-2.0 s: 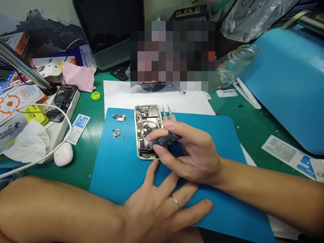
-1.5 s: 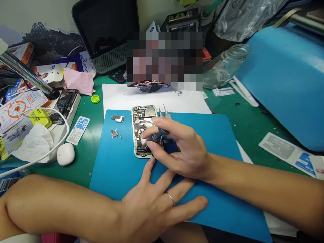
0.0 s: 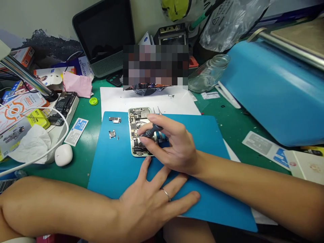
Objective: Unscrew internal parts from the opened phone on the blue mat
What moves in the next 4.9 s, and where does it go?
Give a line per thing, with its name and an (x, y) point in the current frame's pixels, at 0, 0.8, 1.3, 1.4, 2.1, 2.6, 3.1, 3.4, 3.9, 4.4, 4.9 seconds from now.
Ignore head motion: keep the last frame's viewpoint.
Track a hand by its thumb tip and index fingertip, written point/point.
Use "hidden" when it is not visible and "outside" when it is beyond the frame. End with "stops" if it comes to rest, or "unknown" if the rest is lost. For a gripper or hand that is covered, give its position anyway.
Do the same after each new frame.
dark gray precision screwdriver: (150, 134) (146, 135) (147, 137) (147, 134) (169, 109) (151, 126) (147, 132) stops
left hand: (177, 205)/(197, 194) (172, 211)/(196, 191) (170, 213)/(195, 192) (171, 216)/(194, 192) (178, 226)/(193, 192) (179, 223)/(194, 190) (177, 222)/(196, 189) (184, 229)/(192, 182) (187, 228)/(190, 179) (188, 230)/(192, 180) (193, 241)/(192, 178)
right hand: (144, 140)/(147, 119) (140, 139)/(145, 121) (142, 141)/(146, 126) (142, 139)/(149, 123) (158, 116)/(171, 89) (146, 132)/(150, 106) (142, 139)/(142, 115) (142, 140)/(142, 116) (142, 140)/(142, 117) (143, 139)/(142, 116) (144, 140)/(145, 116)

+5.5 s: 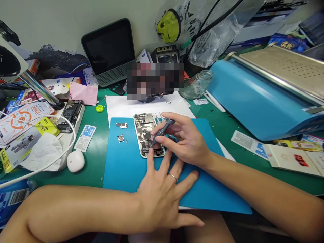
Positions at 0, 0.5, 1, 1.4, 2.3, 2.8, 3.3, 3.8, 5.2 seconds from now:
dark gray precision screwdriver: (160, 132) (158, 131) (161, 130) (159, 130) (160, 130) (162, 129) (159, 130) (159, 128) (167, 129)
left hand: (209, 225)/(198, 170) (207, 223)/(196, 170) (216, 224)/(195, 169) (219, 224)/(195, 168) (215, 222)/(195, 168) (209, 220)/(195, 168) (210, 217)/(195, 167) (211, 218)/(194, 168) (202, 216)/(194, 169)

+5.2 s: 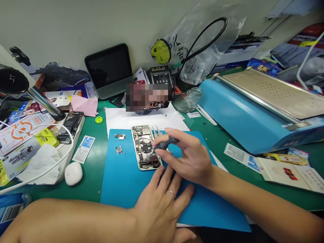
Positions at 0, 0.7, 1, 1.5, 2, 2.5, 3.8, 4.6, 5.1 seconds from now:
dark gray precision screwdriver: (163, 144) (151, 147) (149, 146) (153, 145) (156, 141) (161, 136) (155, 145) stops
left hand: (202, 236)/(192, 184) (193, 229)/(195, 189) (190, 226)/(194, 188) (192, 227)/(196, 189) (190, 227)/(197, 189) (189, 224)/(197, 189) (196, 232)/(197, 189) stops
right hand: (156, 151)/(160, 131) (147, 154)/(150, 137) (145, 154)/(147, 136) (148, 151)/(151, 135) (151, 143)/(154, 125) (155, 137)/(158, 120) (149, 152)/(150, 134) (148, 149)/(149, 131) (148, 149)/(150, 132)

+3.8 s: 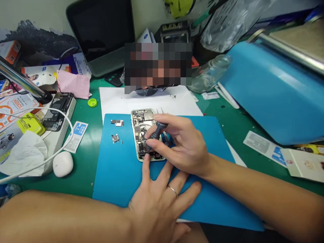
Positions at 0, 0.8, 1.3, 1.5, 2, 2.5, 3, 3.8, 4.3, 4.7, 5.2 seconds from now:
dark gray precision screwdriver: (156, 134) (155, 131) (155, 131) (155, 131) (156, 132) (157, 132) (148, 146) (144, 146) (141, 144) (140, 147) (139, 149)
left hand: (195, 224)/(200, 182) (195, 224)/(199, 181) (196, 225)/(200, 181) (196, 225)/(199, 181) (195, 223)/(200, 180) (191, 221)/(198, 180) stops
right hand: (147, 142)/(150, 120) (147, 138)/(149, 116) (147, 139)/(150, 117) (147, 138)/(150, 116) (149, 138)/(153, 116) (149, 137)/(154, 116) (145, 150)/(155, 139) (141, 151)/(139, 141) (140, 149)/(137, 138) (138, 152)/(136, 145) (138, 154)/(135, 150)

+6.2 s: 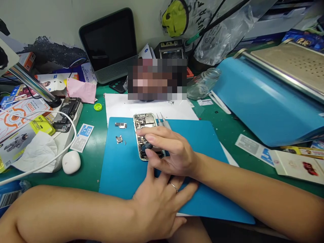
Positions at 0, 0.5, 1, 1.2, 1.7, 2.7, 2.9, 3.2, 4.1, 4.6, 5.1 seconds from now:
dark gray precision screwdriver: (147, 146) (146, 144) (147, 143) (146, 145) (148, 144) (152, 139) (157, 135) (156, 135) (155, 131) stops
left hand: (189, 216)/(196, 179) (189, 216)/(196, 178) (189, 216)/(196, 179) (189, 216)/(196, 179) (190, 217)/(196, 179) (188, 216)/(198, 178) (189, 215)/(197, 179) (196, 224)/(198, 179) outside/(198, 178) (206, 241)/(198, 179) (200, 232)/(197, 180)
right hand: (144, 150)/(144, 143) (141, 150)/(143, 140) (143, 148)/(143, 139) (143, 150)/(142, 141) (142, 148)/(143, 139) (146, 145)/(148, 127) (149, 140)/(153, 123) (150, 137)/(151, 122) (148, 134)/(148, 119) (149, 134)/(148, 119) (150, 133)/(150, 119)

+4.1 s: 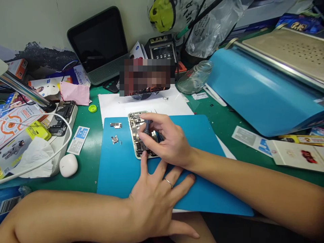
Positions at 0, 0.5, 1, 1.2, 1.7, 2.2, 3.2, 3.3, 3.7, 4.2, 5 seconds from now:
left hand: (206, 239)/(194, 174) (204, 236)/(195, 174) (199, 227)/(194, 175) (196, 223)/(193, 175) (198, 225)/(194, 175) (197, 225)/(194, 175) (198, 225)/(194, 174) (198, 225)/(194, 174) (197, 224)/(194, 174) (195, 221)/(194, 174) (196, 221)/(194, 174)

